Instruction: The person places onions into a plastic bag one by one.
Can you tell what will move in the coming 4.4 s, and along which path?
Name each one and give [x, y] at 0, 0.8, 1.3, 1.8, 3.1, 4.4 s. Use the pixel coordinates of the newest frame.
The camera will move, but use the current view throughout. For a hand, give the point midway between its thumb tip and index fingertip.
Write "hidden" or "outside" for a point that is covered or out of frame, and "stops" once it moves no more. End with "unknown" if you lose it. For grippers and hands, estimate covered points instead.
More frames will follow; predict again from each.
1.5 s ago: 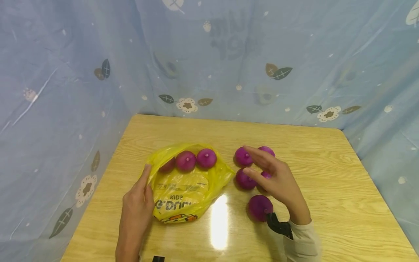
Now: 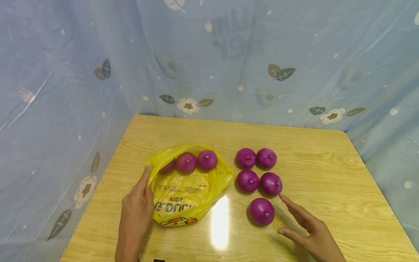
purple onion: [261, 212] [261, 212] [261, 212] [258, 214] [252, 202] [245, 192]
right hand: [285, 217] [269, 216] [265, 216] [261, 216] [254, 205] [247, 194]

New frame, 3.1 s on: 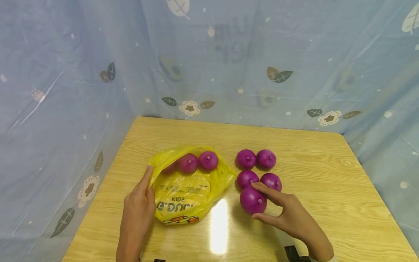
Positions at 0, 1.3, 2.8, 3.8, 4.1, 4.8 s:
yellow plastic bag: [187, 188] [188, 189] [186, 187] [185, 188] [184, 188] [179, 192]
purple onion: [253, 200] [246, 190] [227, 182] [212, 180] [207, 180] [195, 182]
right hand: [255, 203] [248, 193] [229, 185] [212, 183] [206, 183] [193, 185]

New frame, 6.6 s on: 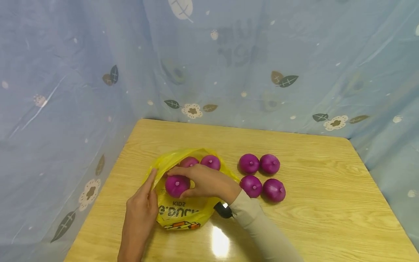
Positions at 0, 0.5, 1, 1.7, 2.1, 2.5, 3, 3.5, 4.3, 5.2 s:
yellow plastic bag: [183, 202] [184, 201] [184, 201] [184, 201] [184, 200] [184, 201] [184, 199] [187, 193] stops
purple onion: [177, 186] [173, 186] [170, 188] [166, 189] stops
right hand: [174, 188] [170, 189] [167, 190] [162, 191] [161, 192] [161, 192] [171, 187] [208, 172] [295, 186] [296, 190]

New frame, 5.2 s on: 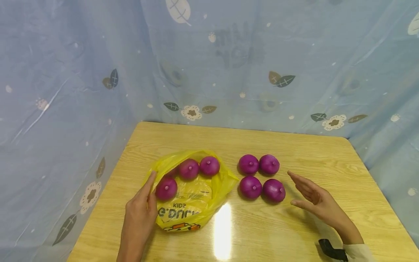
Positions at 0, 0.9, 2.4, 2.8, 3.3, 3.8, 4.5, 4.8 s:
purple onion: [274, 191] [273, 190] [278, 185] [274, 183] [268, 181] [260, 177] [240, 173] [231, 172]
right hand: [296, 190] [278, 191] [284, 185] [281, 184] [275, 181] [266, 177] [246, 174] [237, 173]

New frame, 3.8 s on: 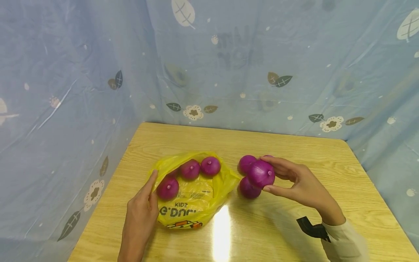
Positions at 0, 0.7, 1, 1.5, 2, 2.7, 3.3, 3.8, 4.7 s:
purple onion: [261, 175] [242, 171] [235, 170] [222, 170] [208, 173] [192, 178] [190, 183] [190, 186] [189, 188]
right hand: [266, 176] [247, 173] [239, 172] [225, 171] [209, 173] [192, 178] [189, 183] [189, 185] [187, 187]

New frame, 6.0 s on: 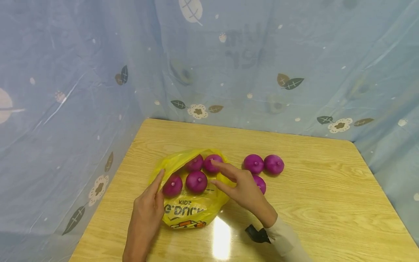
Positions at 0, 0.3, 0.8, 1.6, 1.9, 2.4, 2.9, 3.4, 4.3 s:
right hand: [213, 174] [237, 172] [270, 182] [277, 189] [268, 189] [262, 189] [258, 189] [254, 191] [261, 185]

